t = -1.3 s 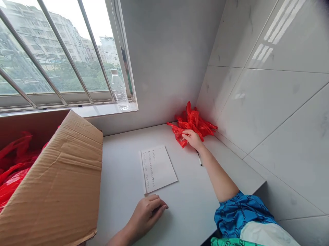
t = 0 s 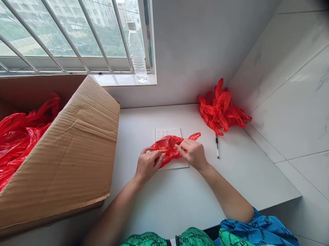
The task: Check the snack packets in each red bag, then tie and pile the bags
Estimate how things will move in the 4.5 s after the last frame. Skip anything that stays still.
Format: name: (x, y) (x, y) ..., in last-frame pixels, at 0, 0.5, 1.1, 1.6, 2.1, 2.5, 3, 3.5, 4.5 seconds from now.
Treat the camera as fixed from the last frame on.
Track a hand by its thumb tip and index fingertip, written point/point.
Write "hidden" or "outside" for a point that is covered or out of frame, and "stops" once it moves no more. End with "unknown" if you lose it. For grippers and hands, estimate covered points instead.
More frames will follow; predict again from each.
red plastic bag with snack packets: (170, 147) (166, 150) (166, 150) (171, 150) (172, 157) (173, 153) (170, 152) (176, 156) (174, 152)
left hand: (163, 155)/(166, 155) (166, 157)/(159, 141) unknown
right hand: (177, 147)/(182, 154) (167, 154)/(167, 139) (167, 154)/(168, 139) (179, 157)/(175, 144) (179, 143)/(176, 147) (182, 138)/(176, 142) (184, 145)/(188, 150) (184, 148)/(189, 147) (192, 135)/(180, 136)

